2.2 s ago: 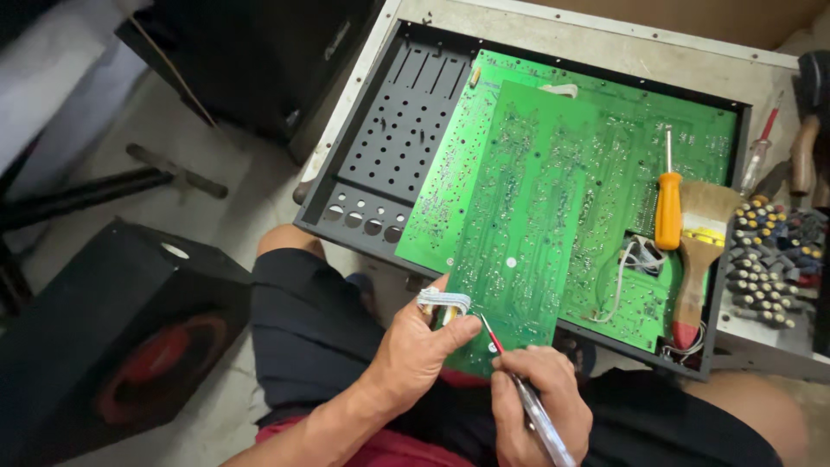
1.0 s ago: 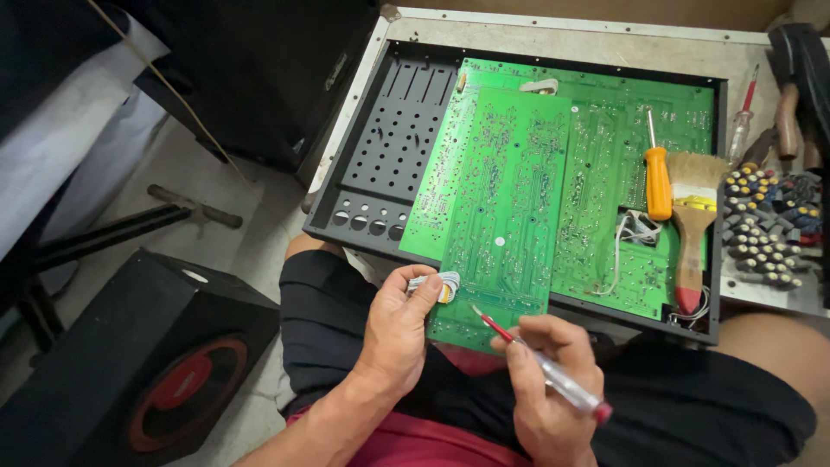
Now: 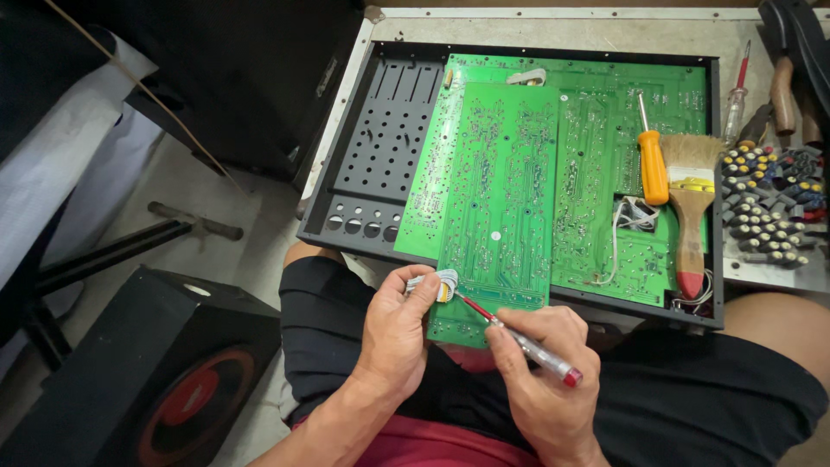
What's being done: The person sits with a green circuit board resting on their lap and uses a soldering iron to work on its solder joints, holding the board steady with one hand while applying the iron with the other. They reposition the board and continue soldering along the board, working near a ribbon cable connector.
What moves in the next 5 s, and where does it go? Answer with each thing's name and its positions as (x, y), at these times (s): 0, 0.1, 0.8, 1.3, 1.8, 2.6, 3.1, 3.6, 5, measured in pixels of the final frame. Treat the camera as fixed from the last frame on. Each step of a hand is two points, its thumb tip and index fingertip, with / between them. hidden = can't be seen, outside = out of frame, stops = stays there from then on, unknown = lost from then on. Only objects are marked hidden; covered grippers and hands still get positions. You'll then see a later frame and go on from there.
red tester screwdriver with clear handle: (521, 341) (520, 344) (554, 343) (493, 381) (551, 344) (507, 368) (499, 373) (520, 347) (520, 339)
left hand: (430, 278)/(433, 271) (429, 278)/(432, 271) (449, 311)/(459, 278) (454, 301)/(474, 286) (458, 302)/(479, 290) (452, 296)/(471, 296) (450, 296)/(464, 302) (448, 294)/(463, 300) (418, 271)/(448, 261)
right hand: (491, 331)/(503, 316) (489, 333)/(500, 318) (528, 332)/(537, 323) (475, 367)/(478, 352) (522, 331)/(522, 316) (488, 349)/(496, 345) (479, 351)/(486, 347) (496, 331)/(503, 322) (535, 364)/(531, 327)

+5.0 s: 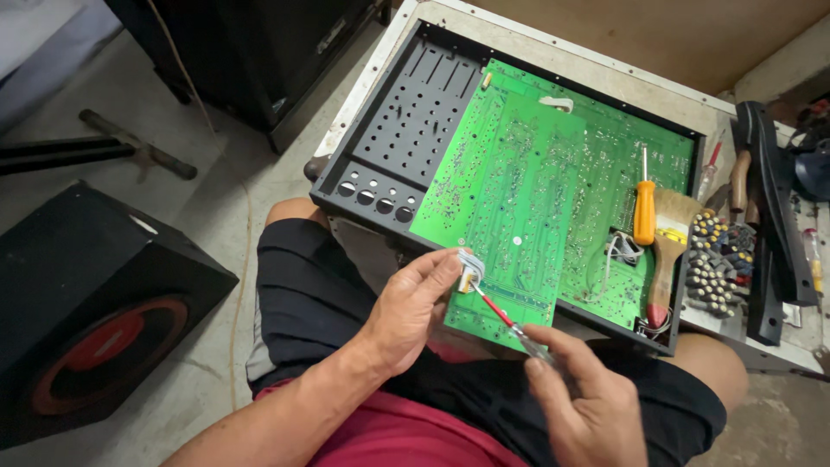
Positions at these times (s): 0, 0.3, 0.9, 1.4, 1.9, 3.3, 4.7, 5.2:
narrow green circuit board: (523, 219) (513, 219) (513, 225) stops
red tester screwdriver with clear handle: (524, 340) (501, 340) (487, 354) (484, 351) (492, 352) (481, 349) (481, 336) (484, 347)
left hand: (449, 263)/(471, 259) (442, 246)/(475, 258) (440, 247)/(487, 266) (441, 253)/(492, 270) (443, 256)/(493, 272) (441, 256)/(487, 271) (443, 253)/(489, 267) (444, 253)/(493, 268)
right hand: (535, 364)/(535, 331) (512, 350)/(511, 329) (495, 385)/(490, 334) (480, 388)/(482, 327) (497, 393)/(494, 337) (488, 391)/(482, 345) (480, 362)/(481, 322) (489, 377)/(487, 336)

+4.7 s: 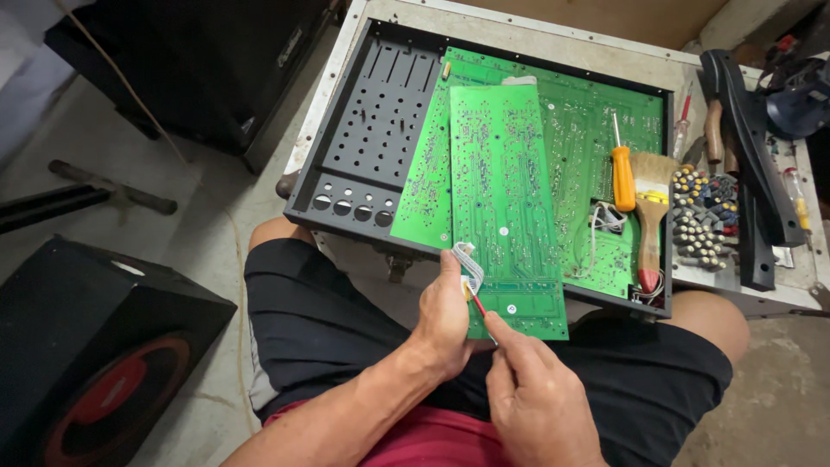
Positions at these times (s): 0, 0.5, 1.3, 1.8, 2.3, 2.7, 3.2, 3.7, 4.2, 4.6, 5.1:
red tester screwdriver with clear handle: (494, 328) (499, 338) (497, 324) (502, 341) (515, 321) (515, 321) (518, 326) (500, 330) (513, 349) (513, 344) (504, 342)
right hand: (497, 355)/(492, 315) (509, 367)/(500, 327) (508, 358)/(496, 312) (515, 367)/(502, 329) (539, 341)/(509, 315) (528, 335)/(501, 309) (527, 332)/(499, 309) (514, 376)/(489, 321) (523, 374)/(514, 330) (523, 372)/(510, 322) (511, 379)/(503, 328)

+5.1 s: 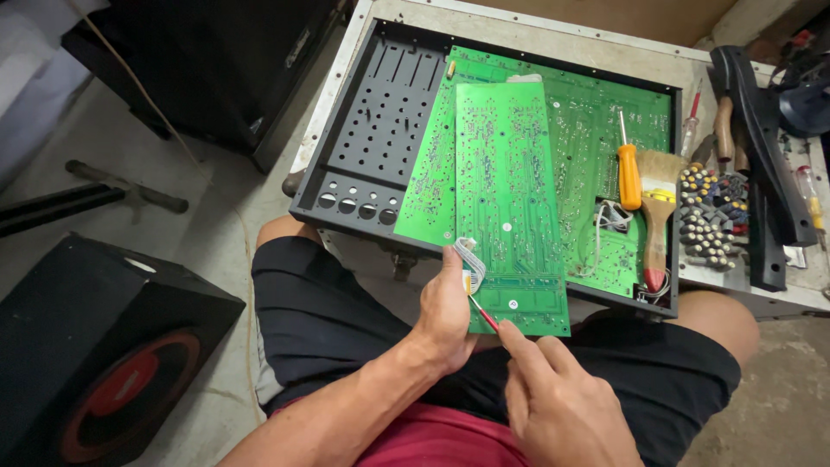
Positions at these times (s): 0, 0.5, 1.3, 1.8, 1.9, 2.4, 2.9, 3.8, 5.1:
red tester screwdriver with clear handle: (504, 337) (502, 325) (528, 316) (513, 306) (508, 303) (516, 310) (514, 323) (493, 243) (478, 264)
white ribbon cable: (471, 259) (468, 262) (472, 262) (473, 262) (472, 262) (472, 263) (470, 260) hidden (493, 265)
left hand: (448, 247)/(496, 246) (445, 249)/(499, 251) (450, 248)/(498, 253) (452, 244)/(503, 251) (451, 246)/(501, 253) (449, 252)/(502, 259) (444, 242)/(491, 240) (443, 241)/(487, 260) (453, 245)/(487, 256)
right hand: (511, 374)/(503, 323) (535, 379)/(503, 315) (537, 333)/(521, 304) (522, 327)/(507, 305) (532, 328)/(508, 303) (511, 318)/(506, 306) (512, 331)/(505, 313) (482, 264)/(497, 262) (475, 276)/(501, 283)

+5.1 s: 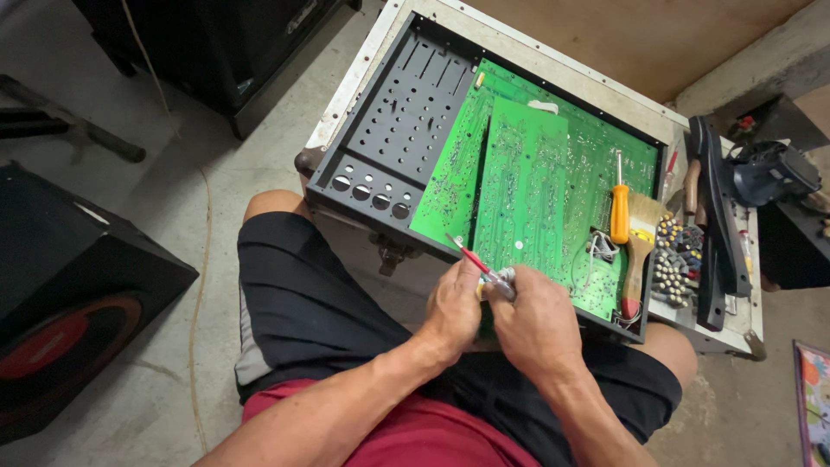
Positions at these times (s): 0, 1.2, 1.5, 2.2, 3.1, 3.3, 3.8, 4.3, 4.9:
red tester screwdriver with clear handle: (492, 275) (488, 275) (494, 276) (553, 340) (510, 344) (506, 342) stops
white ribbon cable: (503, 278) (499, 276) (504, 278) (491, 268) (484, 270) (482, 270) (477, 267) stops
right hand: (489, 286)/(510, 295) (486, 284)/(506, 291) (492, 284)/(509, 296) (568, 358)/(566, 334) (519, 368)/(519, 334) (516, 368)/(518, 334) (510, 366)/(512, 333) (510, 358)/(509, 333) (511, 372)/(512, 330)

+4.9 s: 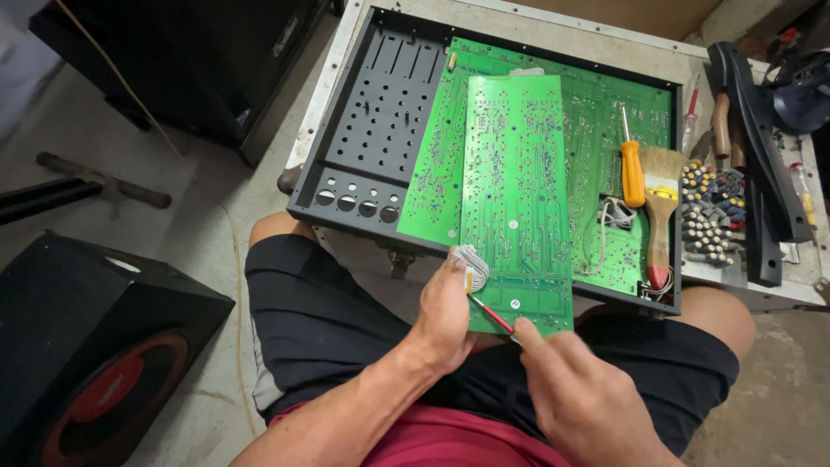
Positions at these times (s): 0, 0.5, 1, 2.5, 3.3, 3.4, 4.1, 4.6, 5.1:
red tester screwdriver with clear handle: (515, 335) (521, 338) (517, 344) (535, 301) (532, 313) (532, 312) (539, 308) (532, 308) (519, 304)
left hand: (459, 255)/(490, 243) (457, 248)/(493, 244) (458, 252)/(492, 246) (454, 249)/(495, 249) (453, 247)/(501, 261) (452, 248)/(499, 257) stops
right hand: (528, 369)/(521, 325) (535, 361)/(530, 329) (524, 360)/(524, 331) (547, 320)/(542, 294) (543, 319)/(539, 300) (543, 319)/(539, 298) (559, 315)/(547, 299) (546, 313)/(538, 295) (531, 325)/(522, 299)

